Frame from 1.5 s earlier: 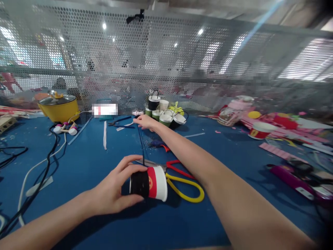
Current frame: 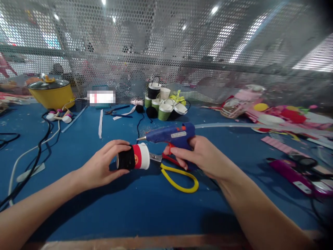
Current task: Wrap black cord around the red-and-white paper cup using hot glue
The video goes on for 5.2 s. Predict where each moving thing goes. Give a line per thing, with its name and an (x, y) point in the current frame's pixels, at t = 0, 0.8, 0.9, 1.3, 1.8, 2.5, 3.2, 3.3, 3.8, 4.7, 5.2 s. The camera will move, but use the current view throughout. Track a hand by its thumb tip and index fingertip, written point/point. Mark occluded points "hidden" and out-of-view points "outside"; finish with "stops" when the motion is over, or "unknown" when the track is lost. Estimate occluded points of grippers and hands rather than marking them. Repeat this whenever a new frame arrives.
blue hot glue gun: (173, 136) (168, 152) (169, 152) (169, 153) (172, 151) (173, 149) (172, 152) (172, 153) (171, 155) (170, 147) (168, 129)
left hand: (128, 168)/(131, 151) (128, 166)/(131, 147) (128, 165)/(131, 147) (128, 165)/(132, 148) (127, 164)/(133, 150) (127, 166)/(136, 157) (127, 165)/(133, 152) (127, 166)/(132, 150) (128, 164)/(130, 144) (129, 169)/(135, 154) (128, 167)/(137, 157)
right hand: (167, 149)/(169, 156) (165, 161)/(168, 170) (166, 160)/(166, 167) (167, 161)/(164, 164) (169, 159)/(167, 167) (169, 156)/(169, 166) (170, 159)/(171, 171) (170, 160)/(172, 172) (169, 163)/(167, 168) (165, 154)/(173, 166) (163, 137)/(168, 141)

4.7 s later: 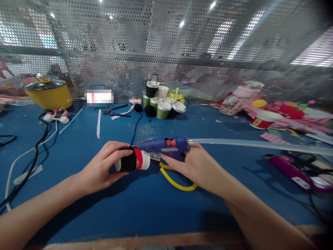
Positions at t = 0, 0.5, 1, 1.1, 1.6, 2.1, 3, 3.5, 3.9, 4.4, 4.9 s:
red-and-white paper cup: (134, 160) (134, 158) (138, 163) (139, 164) (139, 169) (141, 173) (142, 173) (141, 168) (137, 167) (136, 166) (138, 172)
blue hot glue gun: (166, 147) (165, 128) (161, 134) stops
left hand: (127, 168)/(133, 153) (126, 167)/(134, 157) (124, 172)/(135, 166) (124, 172)/(136, 167) (131, 181)/(136, 154) (132, 185)/(137, 157) (125, 177)/(139, 170) (119, 169)/(135, 165) (130, 181)/(131, 151) (131, 176)/(131, 154) (131, 182)/(138, 158)
right hand: (163, 153)/(172, 165) (161, 135)/(166, 139) (150, 132)/(152, 140) (137, 135)/(139, 149) (138, 127)/(141, 136) (138, 128)/(142, 138) (132, 147)/(140, 154) (132, 144)/(141, 152) (132, 143)/(140, 150) (132, 142)/(140, 147) (130, 136)/(137, 140)

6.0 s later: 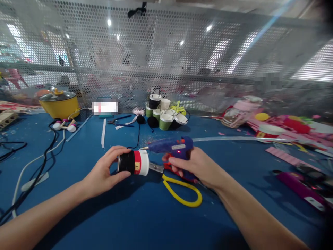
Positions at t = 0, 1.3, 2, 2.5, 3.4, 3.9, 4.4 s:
blue hot glue gun: (172, 147) (166, 168) (169, 165) stops
right hand: (166, 157)/(167, 159) (164, 173)/(169, 178) (167, 171)/(167, 176) (168, 171)/(164, 175) (169, 171)/(166, 176) (168, 172)/(166, 177) (167, 172)/(170, 178)

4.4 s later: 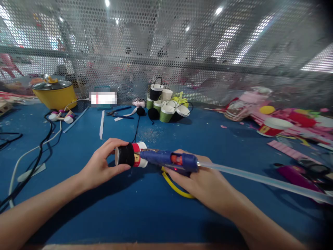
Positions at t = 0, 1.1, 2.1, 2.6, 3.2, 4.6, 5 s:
red-and-white paper cup: (131, 156) (135, 158) (136, 161) (138, 167) (142, 171) (140, 169) (142, 174)
blue hot glue gun: (170, 160) (171, 141) (175, 137) stops
left hand: (128, 164)/(129, 145) (126, 166)/(133, 153) (129, 172)/(136, 157) (133, 176)/(135, 155) (132, 184)/(139, 161) (133, 176)/(135, 157) (134, 182)/(141, 159)
right hand: (167, 165)/(170, 170) (165, 151)/(175, 161) unknown

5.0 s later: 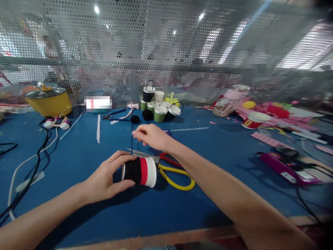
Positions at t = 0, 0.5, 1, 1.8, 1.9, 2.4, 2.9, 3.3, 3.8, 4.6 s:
red-and-white paper cup: (139, 172) (138, 164) (133, 157) (130, 155) (130, 154) (130, 155) (131, 156) (133, 157) (132, 157) (131, 156)
blue hot glue gun: (166, 133) (163, 135) (168, 135) (163, 151) (163, 153) (164, 150) (164, 150) (166, 149) (165, 150) (165, 154)
left hand: (133, 180)/(138, 158) (130, 172)/(134, 153) (127, 165)/(129, 148) (127, 162)/(126, 145) (126, 161)/(126, 145) (126, 164)/(128, 147) (126, 165)/(130, 149) (124, 165)/(131, 154) (127, 166)/(130, 148) (127, 163)/(128, 146)
right hand: (135, 132)/(137, 138) (169, 142)/(168, 140) (162, 145)/(165, 149) (163, 158)/(160, 163) (164, 159)/(160, 163) (165, 155)/(161, 160) (164, 156)/(161, 160) (165, 155)/(165, 161) (165, 154)/(162, 161) (165, 159)/(165, 164)

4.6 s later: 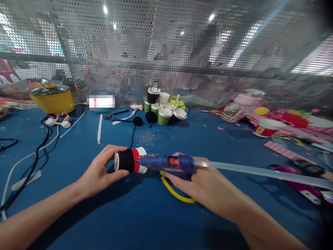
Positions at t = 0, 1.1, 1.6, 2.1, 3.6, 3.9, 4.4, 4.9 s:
red-and-white paper cup: (131, 160) (135, 165) (136, 169) (136, 171) (140, 177) (137, 175) (139, 177) (141, 181)
blue hot glue gun: (168, 163) (170, 132) (165, 145) stops
ball of black cord: (138, 122) (138, 122) (138, 122) (136, 123) (138, 124) (137, 124) (137, 127) (136, 129)
left hand: (126, 169)/(128, 150) (126, 175)/(132, 159) (126, 178)/(134, 164) (129, 180)/(132, 157) (130, 192)/(135, 162) (130, 179)/(132, 162) (130, 187)/(135, 164) (132, 193)/(140, 167)
right hand: (168, 167)/(168, 174) (168, 137)/(172, 145) (139, 141)/(143, 152) (140, 136)/(143, 141) (136, 153)/(142, 158) (135, 153)/(140, 157) (135, 150)/(140, 155) (133, 146)/(136, 150)

